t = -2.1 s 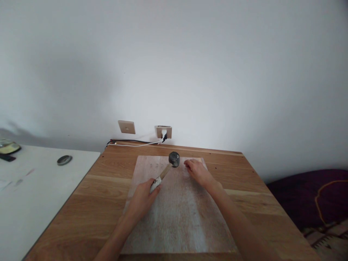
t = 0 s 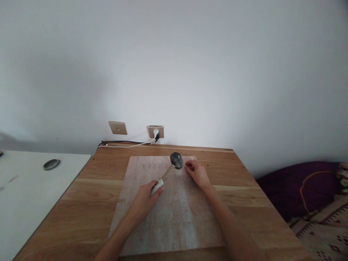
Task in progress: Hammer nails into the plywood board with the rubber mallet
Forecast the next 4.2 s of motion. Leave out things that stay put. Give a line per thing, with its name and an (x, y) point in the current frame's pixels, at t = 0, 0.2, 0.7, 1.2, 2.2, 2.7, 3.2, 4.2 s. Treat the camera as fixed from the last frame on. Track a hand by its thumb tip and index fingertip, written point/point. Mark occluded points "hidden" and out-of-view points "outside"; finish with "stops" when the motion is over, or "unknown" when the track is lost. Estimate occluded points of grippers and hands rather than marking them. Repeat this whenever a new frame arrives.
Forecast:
rubber mallet with white handle: (164, 178) (170, 174) (173, 174) (166, 196) stops
plywood board: (165, 199) (165, 199) (165, 199) (162, 198) (221, 193) (195, 192) (165, 194) (165, 194)
left hand: (162, 187)/(161, 190) (167, 185)/(166, 188) (167, 186)/(169, 185) (153, 209)/(154, 202) (191, 231)/(196, 212) (159, 216)/(162, 202) (135, 176)/(137, 172) (150, 163)/(150, 163)
right hand: (187, 166)/(185, 167) (187, 166)/(186, 168) (200, 174)/(198, 171) (209, 205)/(205, 199) (280, 231)/(277, 219) (252, 226)/(249, 220) (196, 172)/(194, 169) (181, 161)/(182, 163)

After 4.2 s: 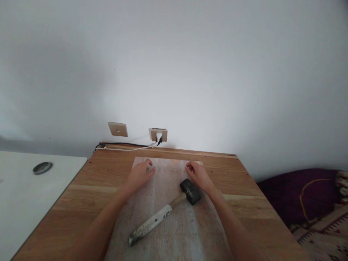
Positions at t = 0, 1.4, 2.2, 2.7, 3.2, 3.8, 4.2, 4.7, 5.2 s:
plywood board: (169, 203) (169, 203) (169, 203) (169, 203) (169, 203) (169, 203) (165, 202) (122, 198) (119, 198)
bunch of small nails: hidden hidden (140, 189) (145, 198) (149, 196) (68, 205) stops
left hand: (152, 169)/(152, 168) (160, 157)/(157, 162) (144, 179)/(144, 178) (153, 178)/(152, 171) (160, 176)/(160, 177) (149, 196)/(150, 190) (124, 245)/(127, 229) (69, 233)/(72, 222) (52, 241)/(68, 224)
right hand: (185, 168)/(187, 170) (172, 165)/(174, 165) (165, 167)/(166, 170) (145, 182)/(144, 176) (174, 185)/(171, 181) (220, 219)/(219, 213) (208, 227)/(211, 216) (166, 226)/(166, 210) (161, 222)/(162, 208)

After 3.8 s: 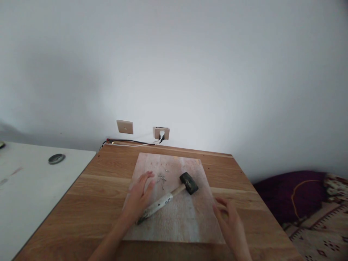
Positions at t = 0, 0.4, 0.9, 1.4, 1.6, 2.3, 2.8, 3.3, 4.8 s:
rubber mallet with white handle: (169, 196) (169, 196) (169, 196) (169, 196) (169, 196) (163, 205) (189, 211) (207, 207) (202, 195)
plywood board: (171, 192) (166, 192) (128, 187) (124, 187) (132, 191) (163, 197) stops
left hand: (153, 183)/(154, 178) (131, 223)/(132, 211) (84, 212)/(85, 204) (68, 219)/(80, 207) (72, 228)/(88, 214) (137, 237)/(141, 229) (165, 186)/(166, 185) (171, 175)/(175, 176) (160, 177)/(163, 177)
right hand: (214, 204)/(214, 202) (204, 213)/(207, 206) (166, 213)/(167, 200) (163, 208)/(164, 197) (174, 208)/(174, 197) (173, 217)/(170, 211) (189, 204)/(179, 203) (207, 206)/(200, 205) (199, 191)/(194, 193)

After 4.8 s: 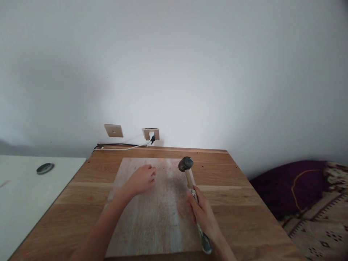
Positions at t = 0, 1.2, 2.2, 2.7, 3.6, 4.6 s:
rubber mallet with white handle: (194, 194) (196, 196) (182, 195) (185, 197) (172, 186) (170, 192)
left hand: (150, 180)/(154, 179) (168, 169)/(171, 169) (147, 182)/(150, 184) (158, 172)/(163, 170) (156, 171)/(161, 162) (153, 169)/(157, 168)
right hand: (188, 191)/(185, 194) (190, 197)/(187, 199) (182, 195)/(180, 198) (184, 197)/(182, 199) (171, 187)/(169, 188) (174, 191)/(173, 191)

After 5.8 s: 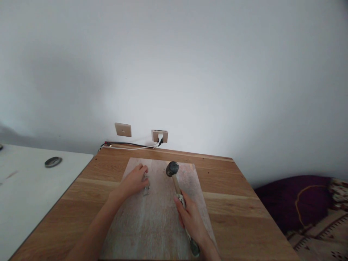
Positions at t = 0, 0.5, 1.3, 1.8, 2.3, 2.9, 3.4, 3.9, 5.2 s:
rubber mallet with white handle: (181, 199) (183, 202) (180, 200) (180, 201) (172, 192) (172, 193) (176, 196) (177, 198) hidden
left hand: (144, 179)/(147, 176) (151, 173)/(154, 174) (154, 170)/(159, 170) (158, 171)/(161, 167) (156, 172)/(160, 164) (144, 185)/(150, 184) (145, 186)/(148, 187) (148, 173)/(152, 172) (147, 174)/(151, 166)
right hand: (175, 197)/(173, 194) (176, 198)/(174, 197) (174, 199)/(171, 196) (174, 198)/(172, 198) (167, 189)/(165, 190) (167, 190)/(165, 189) (171, 194)/(169, 193) (171, 195)/(170, 195) unknown

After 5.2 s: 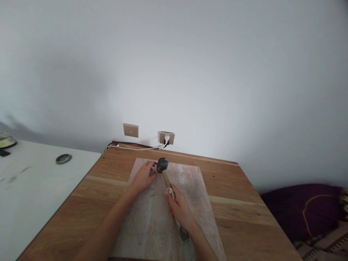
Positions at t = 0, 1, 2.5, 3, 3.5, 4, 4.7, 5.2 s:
rubber mallet with white handle: hidden (180, 200) (167, 190) (172, 193) (167, 193) (160, 192) (176, 218) (175, 215)
left hand: (153, 174)/(158, 167) (151, 170)/(152, 173) (150, 197)/(154, 194) (146, 168)/(150, 167) (147, 170)/(150, 169) (146, 171)/(150, 161) (137, 179)/(140, 172) (126, 195)/(138, 190)

